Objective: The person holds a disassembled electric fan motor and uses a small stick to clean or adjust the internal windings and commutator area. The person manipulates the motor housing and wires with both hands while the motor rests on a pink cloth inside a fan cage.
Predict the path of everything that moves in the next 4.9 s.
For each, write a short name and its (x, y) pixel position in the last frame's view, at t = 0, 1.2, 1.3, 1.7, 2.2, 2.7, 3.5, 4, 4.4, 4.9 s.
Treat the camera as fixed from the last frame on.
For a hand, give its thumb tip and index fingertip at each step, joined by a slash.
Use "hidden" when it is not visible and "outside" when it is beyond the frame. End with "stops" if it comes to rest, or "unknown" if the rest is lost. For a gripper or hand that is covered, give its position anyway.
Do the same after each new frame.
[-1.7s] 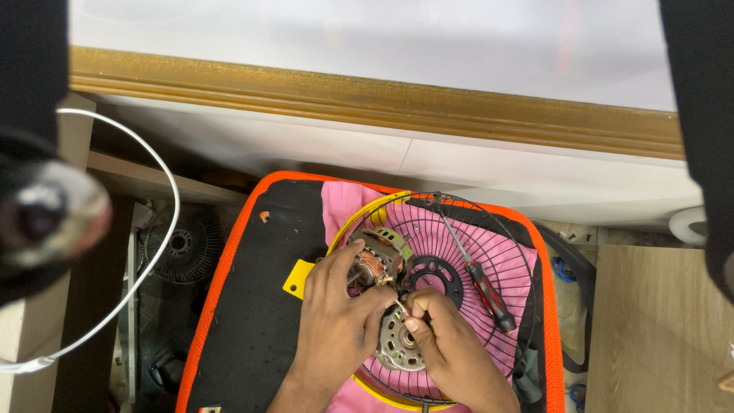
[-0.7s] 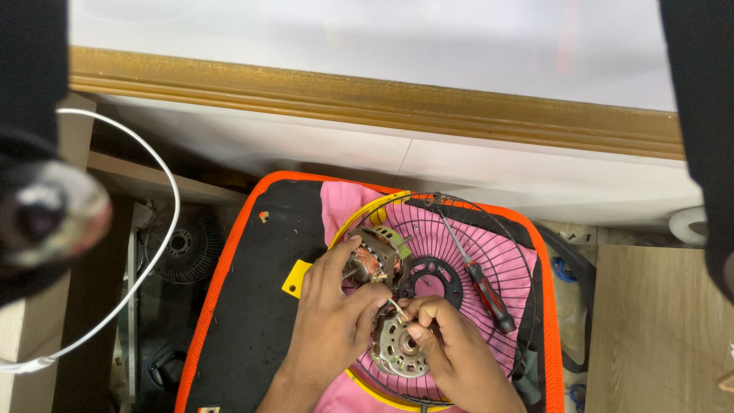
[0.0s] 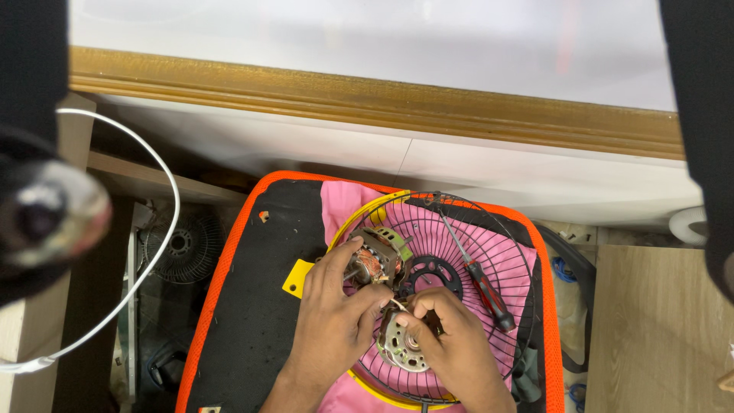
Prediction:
small pale stick: (400, 305) (398, 306) (397, 306) (424, 301) (416, 301) (418, 290) (416, 287) (407, 310) (410, 312) (420, 286)
left hand: (374, 306)/(385, 294) (373, 308)/(388, 293) (372, 308)/(386, 294) (392, 317)/(396, 293) (396, 317)/(394, 301) (380, 293)/(375, 264) (368, 292)/(391, 267) (396, 315)/(396, 295) (393, 309)/(394, 298) (383, 312)/(383, 299)
right hand: (400, 320)/(420, 314) (419, 334)/(426, 337) (430, 324)/(427, 323) (435, 315)/(435, 308) (424, 315)/(429, 308) (422, 302)/(422, 286) (425, 298)/(419, 280) (417, 320)/(417, 308) (419, 325)/(415, 322) (424, 299)/(416, 299)

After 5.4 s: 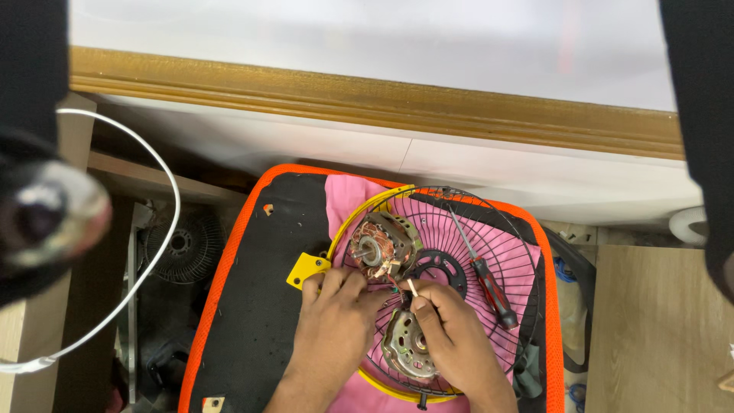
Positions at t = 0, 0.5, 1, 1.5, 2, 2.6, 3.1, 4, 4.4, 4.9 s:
small pale stick: (412, 287) (420, 300) (428, 319) (425, 330) (427, 331) (419, 333) stops
left hand: (370, 312)/(384, 292) (392, 320)/(388, 307) (389, 335)/(402, 320) (400, 328)/(397, 323) (405, 330)/(408, 320) (398, 333)/(401, 325) stops
right hand: (419, 302)/(409, 289) (425, 315)/(409, 313) (427, 333)/(424, 333) (434, 339)/(426, 342) (437, 337)/(438, 342) (432, 345)/(436, 347) (429, 345)/(435, 345) (431, 343)/(435, 348) (430, 343)/(429, 340) (433, 342)/(430, 336)

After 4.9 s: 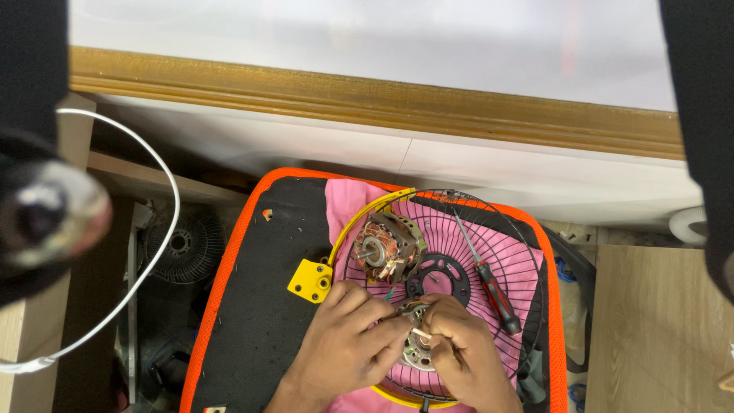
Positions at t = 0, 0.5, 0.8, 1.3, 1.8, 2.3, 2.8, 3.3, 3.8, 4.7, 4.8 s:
small pale stick: (421, 333) (426, 334) (426, 335) (423, 330) (422, 320) (422, 321) (414, 322) (413, 322) stops
right hand: (436, 342)/(434, 337) (438, 340)/(437, 344) (440, 341)/(439, 345) (432, 334)/(435, 340) (414, 325)/(417, 315) (416, 328)/(420, 314) (415, 329)/(419, 319) (414, 328)/(418, 318) (410, 326)/(418, 319) (409, 330)/(414, 322) (408, 333)/(413, 323)

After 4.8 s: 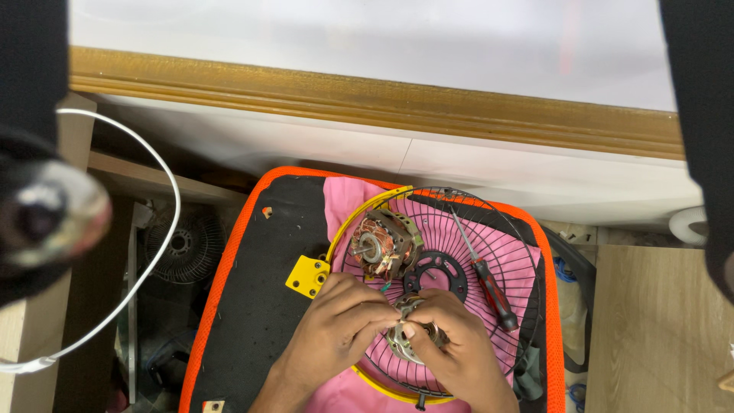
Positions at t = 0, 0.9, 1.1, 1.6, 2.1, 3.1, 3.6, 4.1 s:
small pale stick: (404, 321) (404, 324) (406, 323) (408, 324) (408, 324) (411, 327) (413, 328) (423, 330)
perforated silver motor end cover: (411, 333) (411, 333) (413, 334) (412, 333) (411, 332) (411, 333) (418, 342) (428, 339)
left hand: (391, 322)/(393, 315) (390, 331)/(394, 319) (394, 331)/(396, 317) (387, 329)/(391, 317) (391, 329)/(401, 317) (392, 327)/(398, 317) (396, 336)/(401, 318) (406, 337)/(407, 324)
right hand: (405, 330)/(409, 320) (407, 330)/(409, 322) (408, 329)/(411, 323) (412, 328)/(412, 324) (410, 329)/(415, 326) (408, 321)/(408, 319) (414, 340)/(414, 327) (433, 342)/(437, 326)

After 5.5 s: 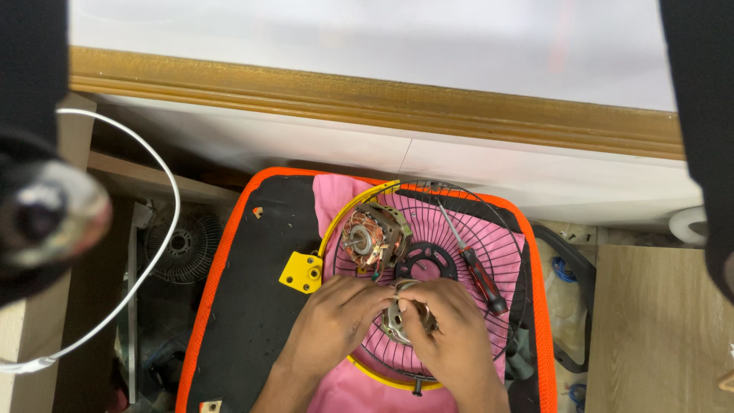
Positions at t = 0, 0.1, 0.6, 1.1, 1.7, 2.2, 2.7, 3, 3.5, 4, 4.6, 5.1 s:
small pale stick: (393, 297) (393, 292) (382, 284) (386, 299) (405, 306) (395, 300) (390, 295) (394, 300) stops
left hand: (387, 309)/(389, 291) (387, 304)/(389, 286) (377, 299)/(376, 281) (378, 309)/(378, 291) (386, 318)/(394, 298) (372, 308)/(382, 292) (375, 301)/(373, 296) (378, 309)/(380, 303) (380, 303)/(385, 290) stops
right hand: (403, 303)/(407, 292) (401, 298)/(407, 288) (392, 287)/(392, 275) (396, 308)/(394, 292) (411, 314)/(412, 302) (407, 307)/(408, 294) (401, 306)/(404, 292) (405, 306)/(407, 294) (410, 297)/(414, 291) (399, 308)/(404, 291) (406, 296)/(408, 294) (399, 303)/(403, 295)

